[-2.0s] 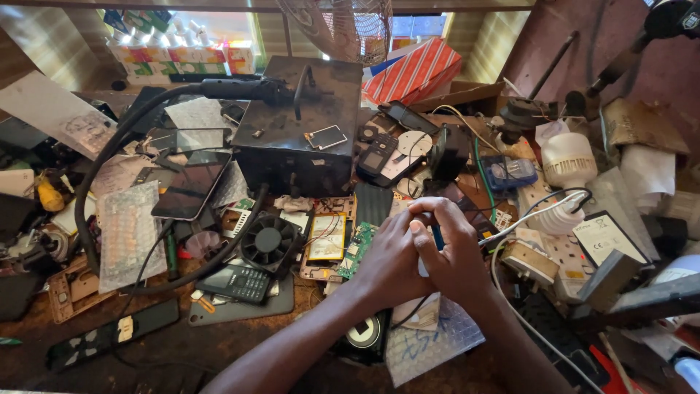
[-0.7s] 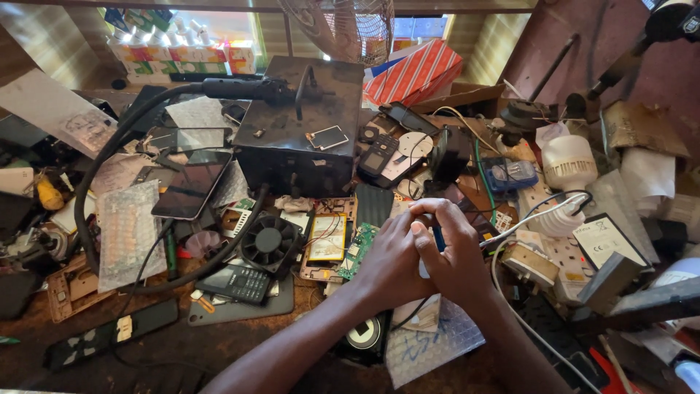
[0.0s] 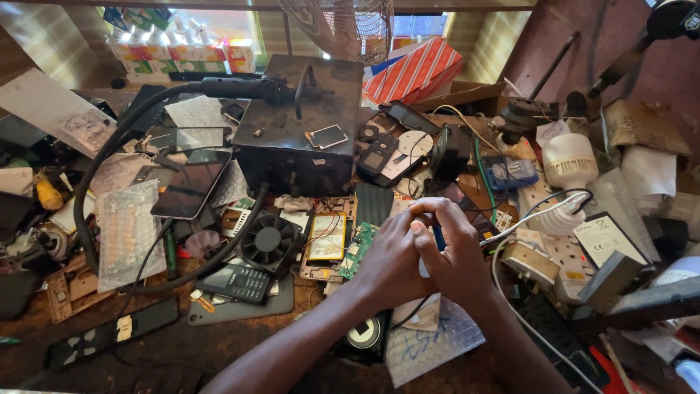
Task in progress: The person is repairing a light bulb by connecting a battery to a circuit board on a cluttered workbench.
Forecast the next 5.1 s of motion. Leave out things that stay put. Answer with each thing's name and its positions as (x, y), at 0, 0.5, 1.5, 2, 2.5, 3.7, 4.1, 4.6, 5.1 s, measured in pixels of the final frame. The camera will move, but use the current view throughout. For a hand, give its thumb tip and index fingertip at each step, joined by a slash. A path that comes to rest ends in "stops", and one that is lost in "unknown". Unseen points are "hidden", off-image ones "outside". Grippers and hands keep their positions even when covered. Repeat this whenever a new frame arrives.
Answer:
blue cylindrical battery: (439, 235) (439, 235) (439, 236) (439, 235) (439, 235) (445, 246) (449, 250) (454, 250) (444, 238)
right hand: (417, 222)/(411, 207) (419, 222)/(412, 206) (419, 223)/(413, 205) (419, 221)/(413, 206) (418, 221)/(412, 207) (461, 198)/(450, 196) (530, 188)/(519, 194) (439, 208)/(433, 191) (423, 220)/(423, 186)

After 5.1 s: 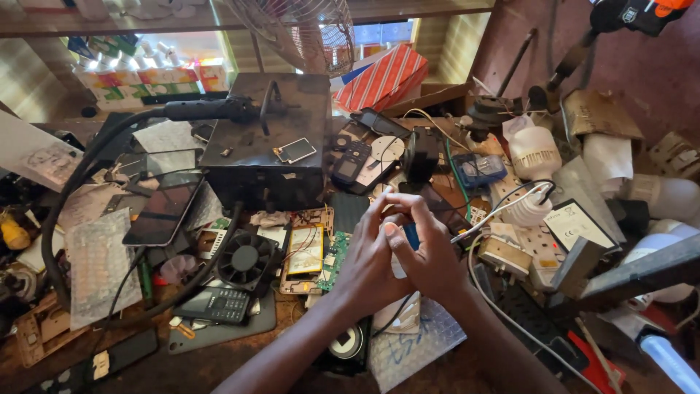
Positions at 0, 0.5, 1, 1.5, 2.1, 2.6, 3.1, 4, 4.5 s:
right hand: (388, 224)/(386, 191) (387, 223)/(384, 202) stops

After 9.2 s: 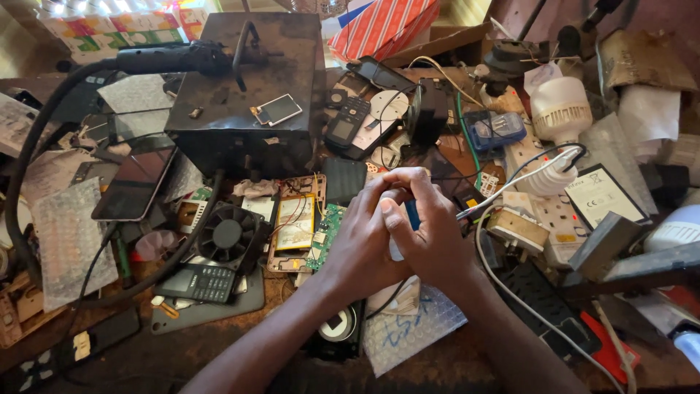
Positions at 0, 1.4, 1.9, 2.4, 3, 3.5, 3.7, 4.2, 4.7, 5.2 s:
blue cylindrical battery: (412, 216) (432, 254) (429, 262) (434, 266) (439, 266) (435, 251) (433, 249) (437, 249) (440, 253) (439, 255)
green circuit board: (325, 238) (325, 238) (325, 238) (325, 238) (325, 238) (340, 224) (344, 224) stops
left hand: (423, 252)/(410, 191) (431, 277)/(428, 219) (425, 272)/(432, 227) (428, 277)/(435, 230) (431, 280)/(440, 232) (432, 273)/(427, 218) (431, 273)/(428, 214) (432, 277)/(434, 218) (439, 280)/(440, 217) (435, 280)/(442, 221)
right hand: (383, 201)/(382, 170) (418, 179)/(397, 174) (332, 211)/(320, 192) (346, 199)/(338, 183) (359, 216)/(359, 211) (421, 194)/(421, 191) (428, 206)/(427, 200) (440, 208)/(440, 204) (443, 219)/(441, 221) (444, 219)/(442, 229)

